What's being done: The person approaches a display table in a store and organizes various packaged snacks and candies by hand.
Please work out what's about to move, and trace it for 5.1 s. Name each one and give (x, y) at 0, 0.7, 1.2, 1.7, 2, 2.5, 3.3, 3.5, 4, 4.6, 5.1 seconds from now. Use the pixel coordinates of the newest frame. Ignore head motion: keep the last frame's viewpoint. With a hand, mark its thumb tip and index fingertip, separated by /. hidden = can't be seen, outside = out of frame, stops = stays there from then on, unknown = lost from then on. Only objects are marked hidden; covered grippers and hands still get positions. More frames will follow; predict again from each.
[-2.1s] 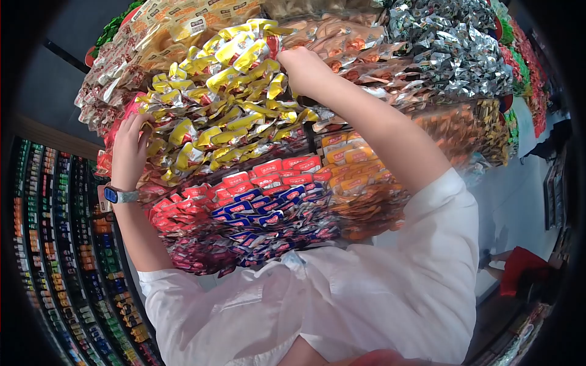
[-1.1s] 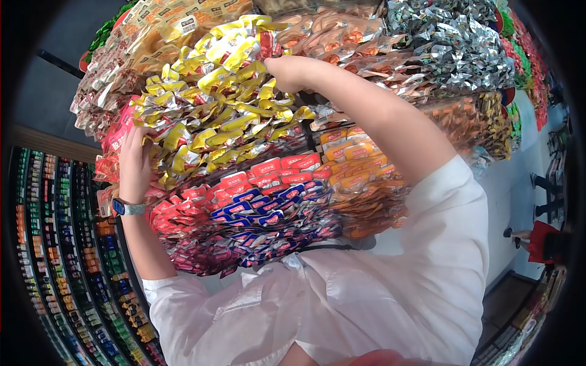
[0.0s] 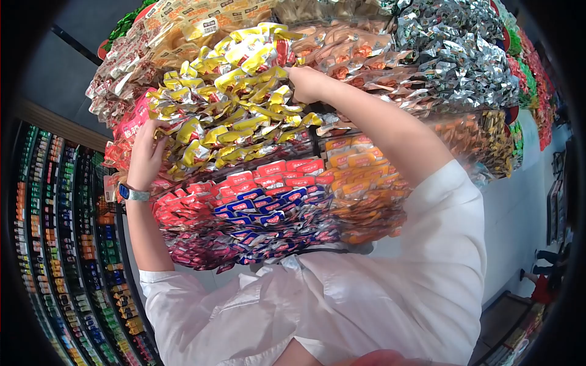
yellow and silver snack packet: hidden (352, 69) (374, 192) (369, 208) (371, 194) (374, 191) (359, 185) (344, 184) (340, 198) (341, 125) (332, 70)
left hand: (161, 139)/(163, 126) (157, 131)/(161, 116) (193, 136)/(198, 108) (297, 118)/(317, 112) (291, 125)/(317, 118) (278, 117)/(300, 122) (333, 186)/(330, 159) (342, 202)/(332, 180) (337, 213)/(333, 191) (323, 118)/(305, 106) (296, 95)/(284, 90)
right hand: (298, 94)/(283, 82) (362, 60)/(361, 42) (389, 207)/(381, 168) (386, 220)/(376, 189) (388, 202)/(379, 177) (386, 197)/(383, 174) (370, 189)/(369, 168) (356, 193)/(355, 169) (351, 198)/(346, 190) (356, 130)/(342, 105) (334, 64)/(333, 66)

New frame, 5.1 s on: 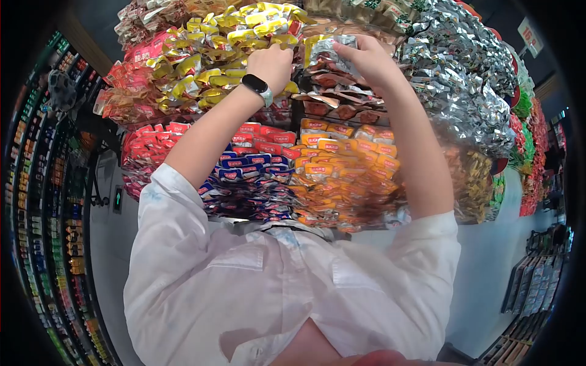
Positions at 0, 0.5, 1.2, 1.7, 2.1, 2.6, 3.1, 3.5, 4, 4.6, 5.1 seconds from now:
yellow and silver snack packet: (328, 51) (310, 54) (301, 63) (295, 68) (307, 70) (302, 72) (296, 67) hidden hidden hidden hidden
left hand: (291, 67)/(283, 60) (281, 64)/(285, 63) (276, 69)/(273, 64) (277, 68)/(274, 64) (273, 66)/(273, 65) (273, 67)/(273, 66) (276, 69)/(274, 65) (278, 69)/(278, 61) (272, 82)/(282, 72) (268, 84)/(287, 73) (266, 87)/(283, 76)
right hand: (330, 45)/(330, 49) (304, 56)/(315, 55) (290, 63)/(294, 58) (304, 64)/(305, 62) (311, 63)/(313, 60) (309, 68)/(310, 65) (304, 66)/(303, 63) (304, 69)/(302, 65) (296, 66)/(297, 62) (293, 67)/(292, 61) (293, 64)/(290, 61)

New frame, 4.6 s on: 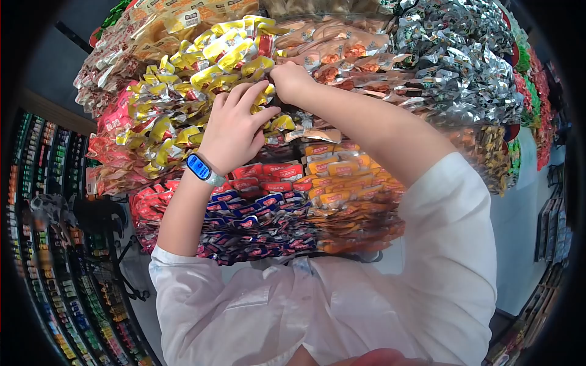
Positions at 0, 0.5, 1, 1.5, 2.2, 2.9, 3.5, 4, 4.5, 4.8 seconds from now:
left hand: (255, 128)/(273, 109) (254, 132)/(269, 114) (258, 131)/(270, 113) (259, 130)/(273, 112) (259, 127)/(267, 119) (289, 132)/(282, 111) (278, 123)/(287, 101) (272, 122)/(276, 105) (274, 113)/(277, 101) (283, 101)/(283, 96)
right hand: (278, 88)/(274, 81) (277, 87)/(272, 82) (275, 98)/(275, 87) (285, 95)/(280, 85) (287, 88)/(286, 88) (284, 94)/(276, 98) (333, 108)/(323, 92) (323, 90)/(325, 83) (314, 90)/(304, 81) (318, 93)/(304, 84)

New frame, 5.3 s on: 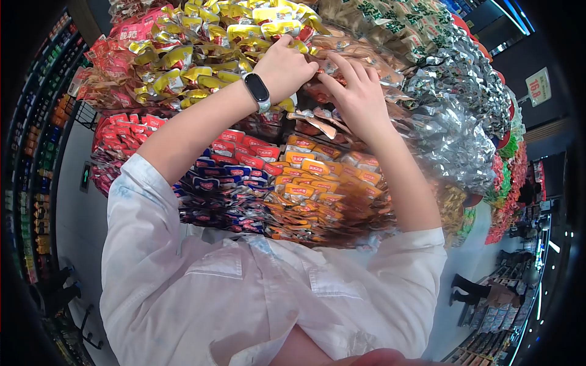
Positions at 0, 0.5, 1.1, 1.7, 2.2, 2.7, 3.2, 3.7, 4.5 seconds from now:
peach-edged clear snack packet: (315, 124) (315, 124) (315, 124) (315, 124) (315, 124) (315, 122) (320, 122) (322, 123) (321, 114)
left hand: (302, 72)/(303, 71) (301, 70)/(300, 70) (304, 73)/(298, 73) (299, 84)/(309, 75) (301, 85)/(303, 85) (297, 85)/(302, 87) (296, 86)/(300, 88) (302, 121)/(306, 106) (296, 107)/(306, 105)
right hand: (337, 92)/(330, 81) (333, 95)/(331, 90) (327, 93)/(324, 86) (336, 96)/(341, 89) (343, 132)/(344, 121) (348, 122)/(337, 114) (340, 120)/(326, 106) (333, 116)/(325, 109) (349, 113)/(344, 107)

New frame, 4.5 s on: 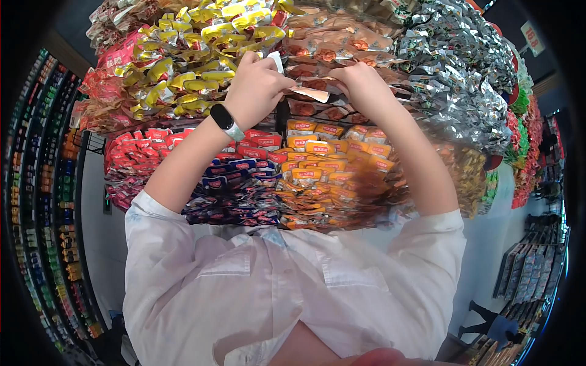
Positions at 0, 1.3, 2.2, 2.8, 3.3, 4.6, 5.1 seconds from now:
peach-edged clear snack packet: (309, 92) hidden (327, 94) (326, 93) (309, 94) stops
left hand: (282, 91)/(292, 86) (307, 94)/(322, 83) (306, 93)/(307, 88) (307, 89)/(305, 83) (311, 97)/(311, 63) (318, 82)/(315, 67) (311, 98)/(311, 81)
right hand: (340, 86)/(334, 81) (336, 90)/(331, 88) (368, 90)/(366, 88) (381, 78)/(363, 72) (351, 87)/(347, 76) (348, 79)/(345, 76) (368, 83)/(359, 76)

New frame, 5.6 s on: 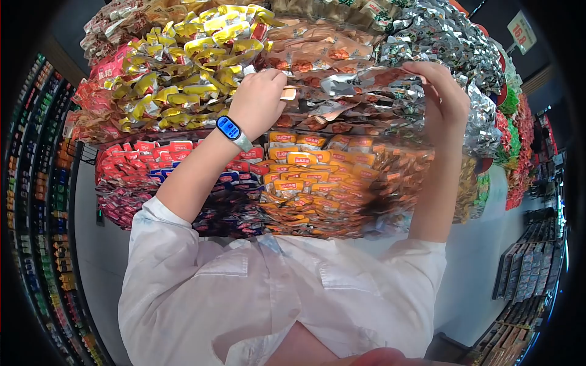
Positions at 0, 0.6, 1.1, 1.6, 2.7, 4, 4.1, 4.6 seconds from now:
peach-edged clear snack packet: (287, 93) (286, 94) (283, 103) (276, 101) hidden hidden hidden hidden
clear packet of orange-brown snack: (374, 80) (331, 93) (330, 98) (343, 94) hidden hidden hidden hidden
left hand: (279, 96)/(282, 79) (276, 99)/(283, 85) (260, 103)/(270, 95) (243, 96)/(259, 88) (298, 118)/(301, 90) (299, 122)/(297, 112) (301, 122)/(298, 108) (303, 88)/(307, 78)
right hand: (419, 82)/(407, 67) (331, 114)/(328, 108) (342, 101)/(336, 98) (368, 96)/(361, 87) (316, 122)/(316, 117) (326, 79)/(329, 77) (325, 82)/(327, 80) (348, 85)/(348, 76)

